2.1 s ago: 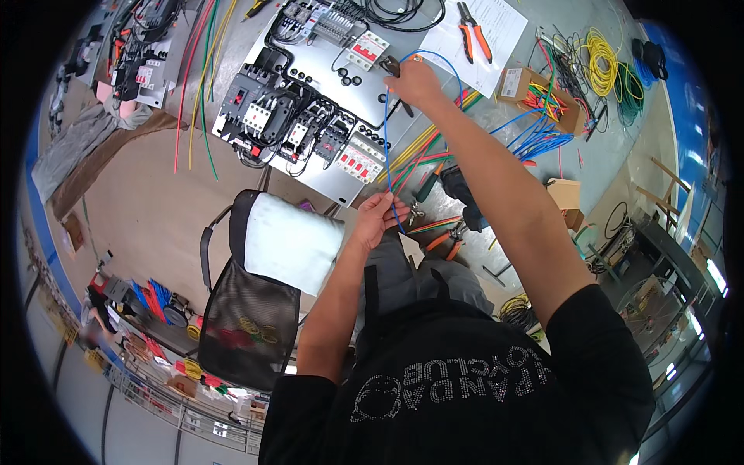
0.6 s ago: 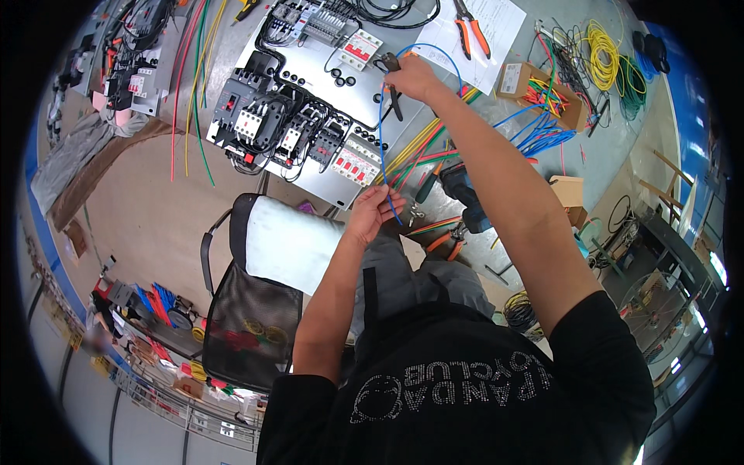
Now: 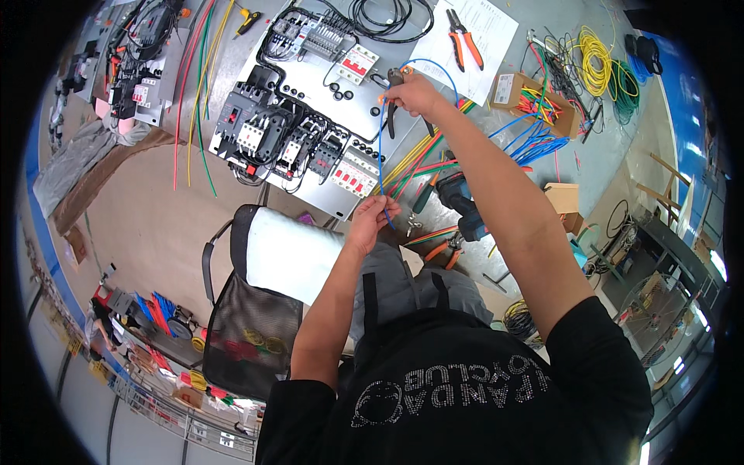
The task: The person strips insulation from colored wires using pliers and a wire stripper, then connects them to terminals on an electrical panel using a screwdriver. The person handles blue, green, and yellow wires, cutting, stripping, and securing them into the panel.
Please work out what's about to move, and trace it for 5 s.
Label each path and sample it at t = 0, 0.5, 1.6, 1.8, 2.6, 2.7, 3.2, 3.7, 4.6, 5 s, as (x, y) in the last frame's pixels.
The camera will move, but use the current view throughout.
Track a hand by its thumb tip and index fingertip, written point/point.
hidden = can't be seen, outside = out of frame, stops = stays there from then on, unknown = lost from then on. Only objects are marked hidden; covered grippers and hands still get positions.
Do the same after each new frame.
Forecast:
blue wire length: (381, 151) (426, 132) (510, 269) (538, 271) (554, 258) (549, 257) (544, 232) (655, 283) (512, 308) (459, 325)
black cable cutters: (398, 95) (448, 115) (599, 217) (606, 235) (589, 244) (586, 243) (577, 256) (655, 271) (538, 314) (518, 322)
left hand: (381, 196)/(390, 200) (424, 115)/(425, 135) (612, 219)/(599, 214) (617, 235)/(605, 225) (600, 257)/(590, 245) (600, 255)/(590, 248) (600, 261)/(593, 255) (649, 293)/(643, 285) (485, 325)/(478, 321) (408, 345)/(411, 329)
right hand: (384, 93)/(393, 98) (433, 119)/(441, 126) (597, 223)/(599, 212) (605, 241)/(608, 231) (587, 250)/(578, 241) (585, 251)/(580, 236) (577, 251)/(571, 247) (657, 270)/(652, 258) (511, 310)/(513, 301) (476, 335)/(480, 308)

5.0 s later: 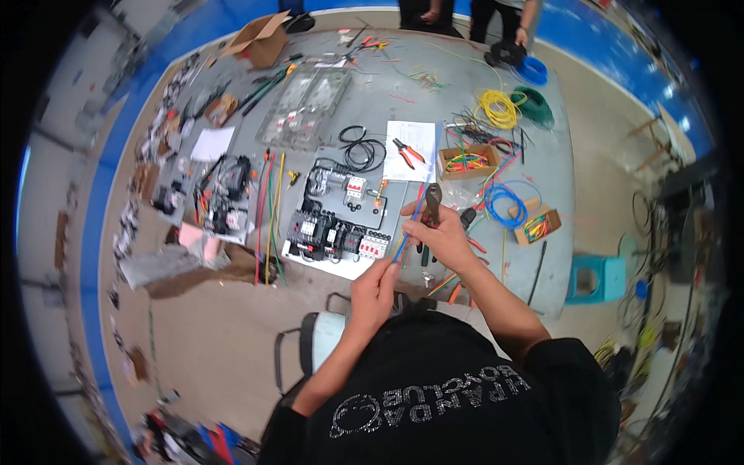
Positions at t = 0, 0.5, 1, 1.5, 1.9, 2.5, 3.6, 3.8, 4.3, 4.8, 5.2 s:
blue wire length: (407, 236) (420, 214) (380, 269) (394, 274) (404, 289) (369, 325) (380, 321) (380, 323) (384, 300) (382, 290) (364, 289)
black cable cutters: (431, 215) (469, 156) (390, 211) (417, 237) (386, 286) (333, 387) (342, 369) (356, 364) (402, 333) (441, 312) (420, 322)
left hand: (393, 269)/(394, 263) (367, 261)/(375, 261) (327, 287)/(332, 295) (343, 301)/(345, 309) (359, 308)/(361, 315) (342, 336)/(344, 338) (338, 328)/(345, 326) (337, 327)/(343, 326) (337, 320)/(341, 320) (342, 323)/(349, 320) (336, 318)/(342, 316)
right hand: (405, 223)/(405, 216) (463, 166)/(464, 172) (427, 244)/(426, 248) (429, 245)/(426, 249) (436, 271)/(437, 273) (360, 327)/(363, 323) (413, 312)/(414, 310) (414, 315)/(413, 314) (442, 297)/(447, 298) (461, 285)/(483, 285) (464, 284)/(481, 283)

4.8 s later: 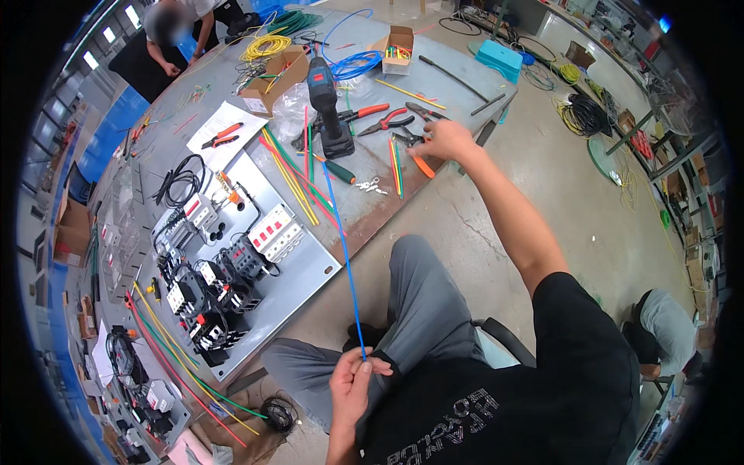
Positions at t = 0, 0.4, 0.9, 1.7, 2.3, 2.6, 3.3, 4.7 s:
blue wire length: (348, 262) (322, 283) (312, 283) (337, 333) (339, 342) (333, 342) (355, 353) (341, 366)
orange-handled wire stripper: (416, 151) (417, 145) (457, 122) (350, 322) (369, 329) (386, 330) (368, 359) (359, 370)
left hand: (367, 362)/(369, 348) (350, 367)/(353, 354) (347, 371)/(352, 360) (345, 353)/(350, 338) (341, 354)/(344, 334) (333, 353)/(336, 335) (356, 363)/(353, 347) (337, 380)/(337, 359)
right hand: (414, 155)/(429, 133) (415, 155)/(426, 136) (459, 114)/(461, 117) (348, 327)/(357, 334) (368, 327)/(361, 322) (387, 329)/(380, 329) (375, 364)/(344, 334) (368, 362)/(330, 349)

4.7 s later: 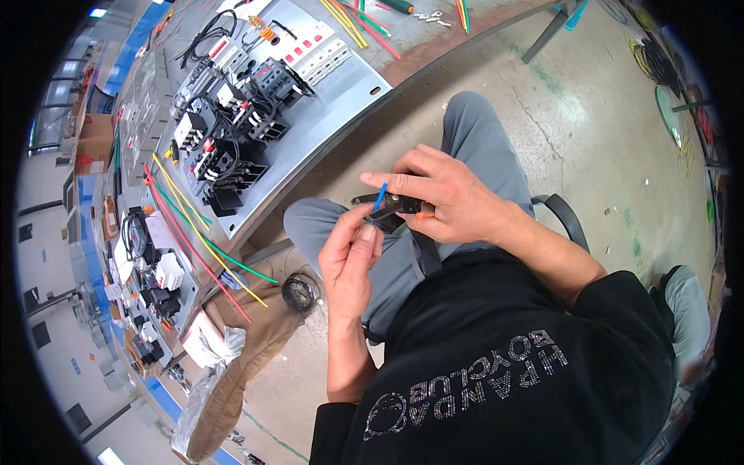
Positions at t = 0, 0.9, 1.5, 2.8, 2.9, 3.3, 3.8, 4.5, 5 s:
blue wire length: (377, 209) (373, 220) (378, 212) (362, 213) (363, 195) (409, 201) (346, 237) (373, 193) (362, 176)
orange-handled wire stripper: (403, 206) (404, 204) (404, 200) outside outside outside stops
left hand: (369, 228)/(374, 200) (369, 226)/(375, 204) (373, 221)/(381, 208) (359, 189)/(369, 172) (362, 187)/(372, 175) (408, 207)/(410, 208) (351, 242)/(354, 232) (375, 195)/(380, 185) (368, 181)/(372, 166)
right hand: (413, 210)/(367, 177) (414, 212)/(375, 181) (422, 207)/(382, 182) outside outside (428, 208)/(430, 183) (519, 59)/(517, 55) outside outside

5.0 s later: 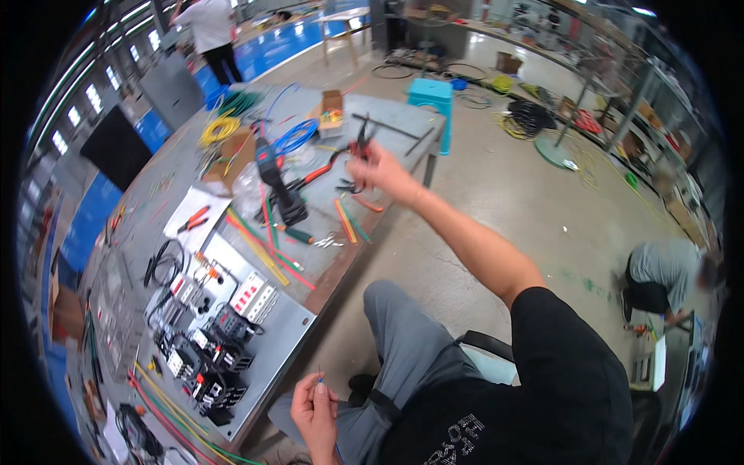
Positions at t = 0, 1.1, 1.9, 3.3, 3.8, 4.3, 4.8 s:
blue wire length: (319, 381) (366, 325) (366, 324) (351, 387) (357, 421) (363, 430) (362, 433)
red and black needle-nose pliers: (360, 144) (407, 367) (398, 338) (387, 386) (397, 416) stops
left hand: (323, 384)/(323, 373) (365, 327)/(370, 329) (373, 330)/(366, 316) (351, 389)/(352, 385) (360, 424)/(355, 417) (371, 436)/(359, 431) (371, 438)/(359, 430)
right hand: (352, 162)/(356, 163) (408, 385)/(410, 388) (402, 355)/(401, 344) (393, 392)/(380, 377) (407, 434)/(405, 422) (408, 446)/(407, 439) (400, 435)/(381, 427)

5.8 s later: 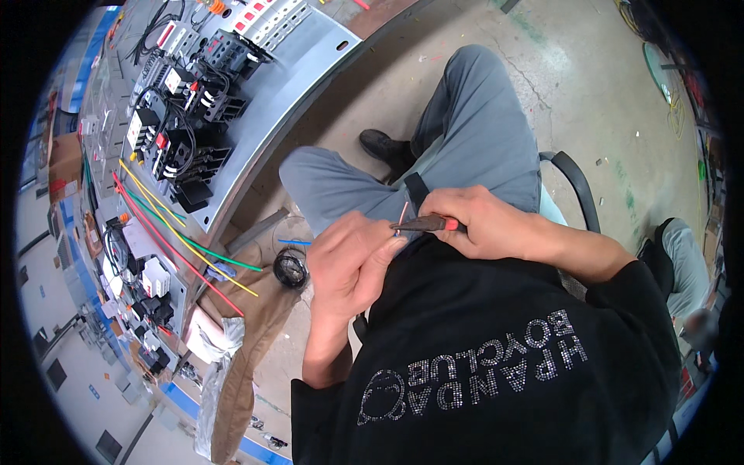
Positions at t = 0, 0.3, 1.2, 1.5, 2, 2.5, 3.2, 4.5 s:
blue wire length: (393, 236) (405, 233) (395, 221) (366, 232) (359, 244) (368, 249) (382, 269) (341, 240)
red and black needle-nose pliers: (439, 223) (444, 216) (435, 205) (453, 202) (436, 254) (442, 269) (439, 285) (452, 238)
left hand: (403, 244)/(392, 236) (407, 235)/(401, 227) (401, 226)/(397, 215) (384, 229)/(378, 200) (367, 258)/(371, 220) (371, 270)/(380, 231) (392, 282)/(393, 243) (409, 244)/(407, 208)
right hand: (438, 238)/(430, 223) (437, 233)/(419, 215) (439, 212)/(423, 195) (454, 240)/(425, 233) (459, 290)/(424, 317) (466, 298)/(436, 339) (437, 323)/(442, 321) (446, 276)/(437, 276)

